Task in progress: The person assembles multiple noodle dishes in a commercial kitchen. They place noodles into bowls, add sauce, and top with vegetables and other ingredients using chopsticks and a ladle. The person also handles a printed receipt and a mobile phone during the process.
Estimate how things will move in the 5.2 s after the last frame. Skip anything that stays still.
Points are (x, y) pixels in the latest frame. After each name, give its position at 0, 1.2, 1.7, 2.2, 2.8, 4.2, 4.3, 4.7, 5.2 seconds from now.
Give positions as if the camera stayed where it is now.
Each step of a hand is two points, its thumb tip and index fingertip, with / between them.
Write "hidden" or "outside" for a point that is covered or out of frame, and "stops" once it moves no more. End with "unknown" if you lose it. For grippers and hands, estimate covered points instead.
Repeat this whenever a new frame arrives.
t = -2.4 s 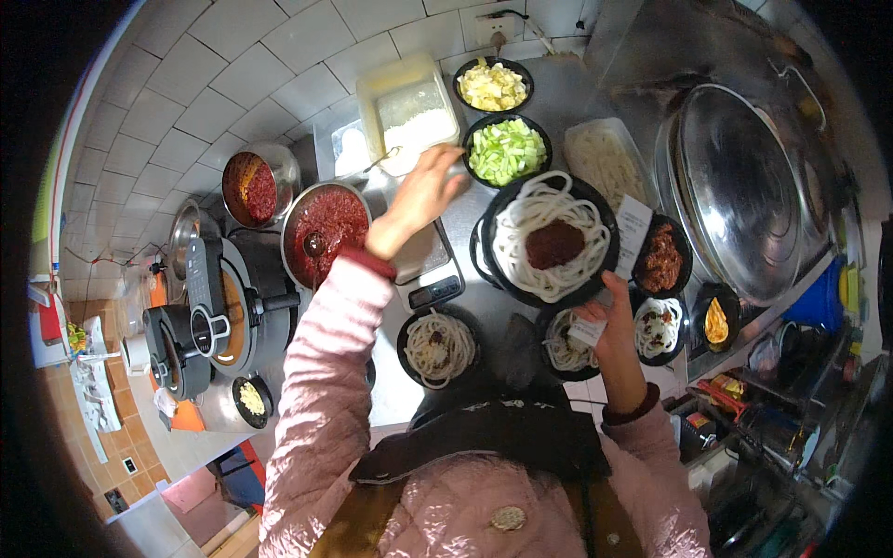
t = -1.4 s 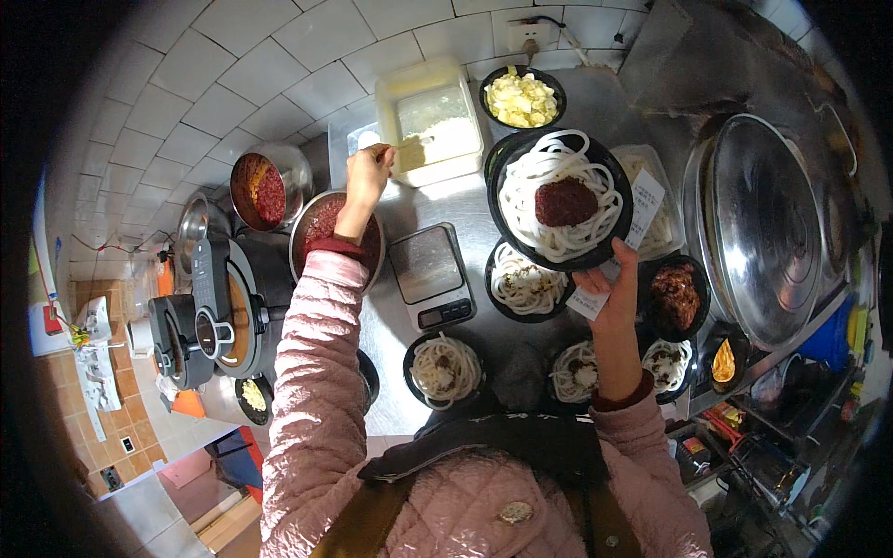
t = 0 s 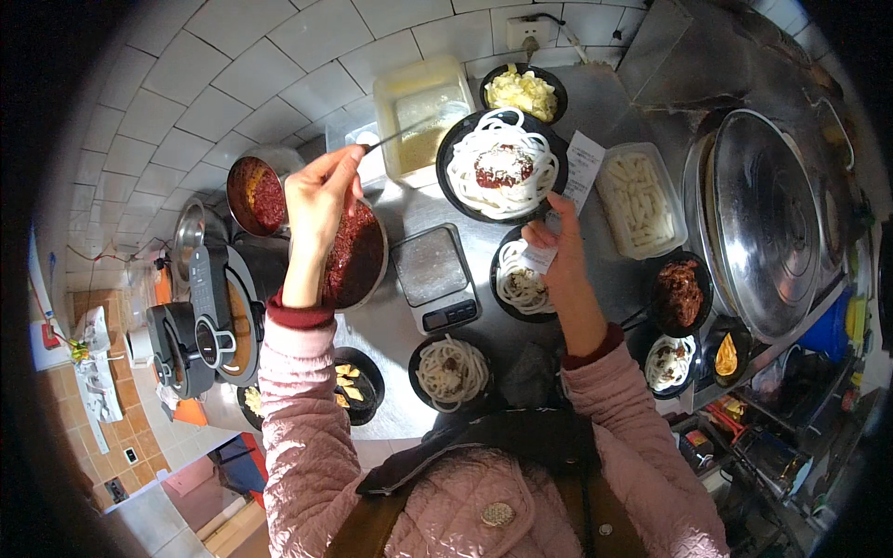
black bowl of noodles with red sauce: (502, 166) (522, 179) (501, 170) (497, 179) (496, 179) (519, 198) (559, 209) (650, 246) (642, 253)
printed paper receipt: (569, 195) (587, 207) (567, 196) (567, 202) (566, 202) (594, 223) (625, 247) (706, 290) (696, 296)
long metal seasoning spoon: (406, 130) (411, 149) (423, 160) (346, 185) (343, 184) (390, 168) (400, 173) stops
left hand: (357, 155)/(365, 155) (371, 158)/(375, 159) (372, 172)/(380, 170) (325, 188)/(327, 193) (315, 199)/(319, 201) (376, 183)/(373, 179) (390, 185)/(386, 182) (492, 182)/(493, 151) (545, 203)/(554, 179)
right hand: (553, 198)/(550, 198) (574, 214)/(572, 210) (551, 203)/(550, 205) (549, 208)/(549, 208) (551, 207)/(543, 204) (581, 233)/(576, 230) (615, 250)/(609, 246) (693, 294)/(681, 297) (684, 302)/(677, 292)

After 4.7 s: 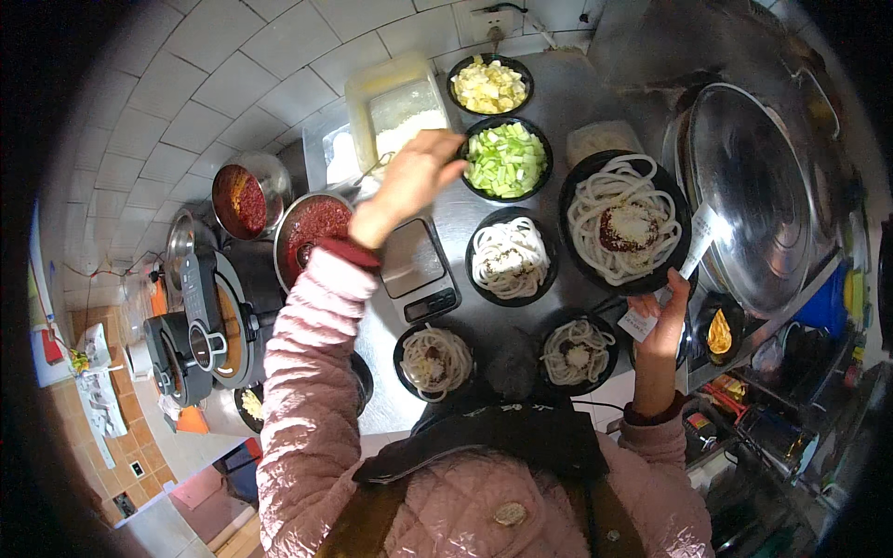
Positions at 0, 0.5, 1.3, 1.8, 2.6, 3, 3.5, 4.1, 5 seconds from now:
black bowl of noodles with red sauce: (624, 222) (616, 229) (587, 219) (558, 198) (546, 196) (543, 197) (540, 197) (535, 198) (504, 207)
printed paper receipt: (687, 262) (676, 270) (650, 255) (621, 234) (612, 232) (609, 233) (606, 235) (600, 233) (591, 246)
handful of chopped green vegetables: hidden hidden (500, 150) (523, 132) (554, 171) (551, 171) (548, 171) (545, 172) (513, 174)
left hand: (460, 170)/(459, 140) (518, 188)/(525, 164) (508, 161)/(512, 149) (526, 148)/(540, 133) (475, 137)/(485, 129) (485, 166)/(490, 155) (483, 123)/(485, 108) (508, 159)/(532, 140) (401, 148)/(442, 161)
right hand: (672, 267)/(660, 272) (663, 276)/(656, 267) (634, 263)/(629, 257) (607, 239)/(600, 234) (595, 237)/(590, 230) (593, 239)/(584, 233) (590, 238)/(582, 231) (585, 236)/(577, 234) (570, 251)/(564, 266)

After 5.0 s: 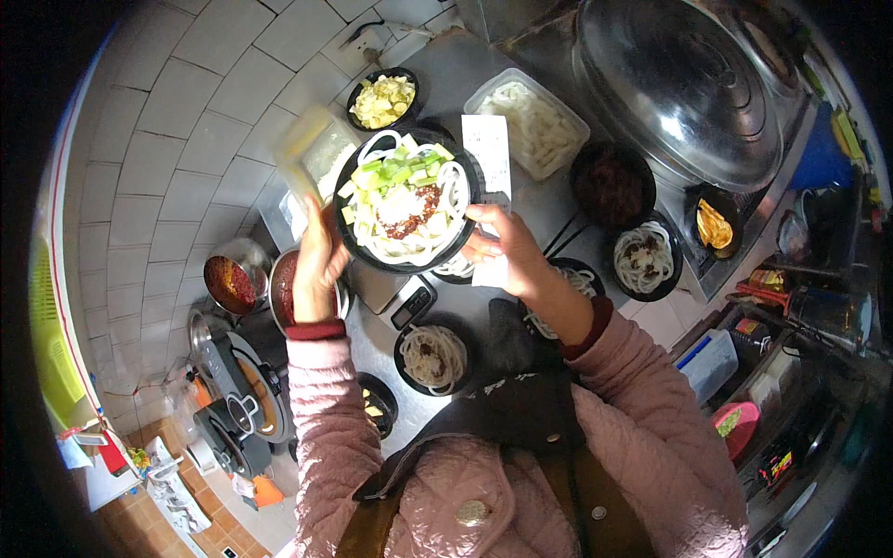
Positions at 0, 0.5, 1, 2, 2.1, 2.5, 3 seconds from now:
black bowl of noodles with red sauce: (405, 199) (348, 296) (306, 375) (316, 421) (319, 425) (346, 448) (394, 475)
printed paper receipt: (490, 195) (433, 274) (423, 326) (388, 423) (393, 427) (438, 457) (504, 475)
handful of chopped green vegetables: (399, 169) (326, 265) (279, 357) (290, 405) (294, 409) (319, 436) (370, 464)
left hand: (309, 193)/(354, 185) (293, 331)/(310, 295) (280, 429)/(284, 392) (295, 466)/(296, 434) (299, 468)/(299, 438) (326, 492)/(326, 461) (363, 513)/(365, 481)
right hand: (470, 209)/(473, 226) (428, 296)/(411, 300) (422, 364)/(385, 343) (389, 454)/(362, 423) (392, 458)/(366, 427) (439, 482)/(405, 457) (497, 496)/(466, 470)

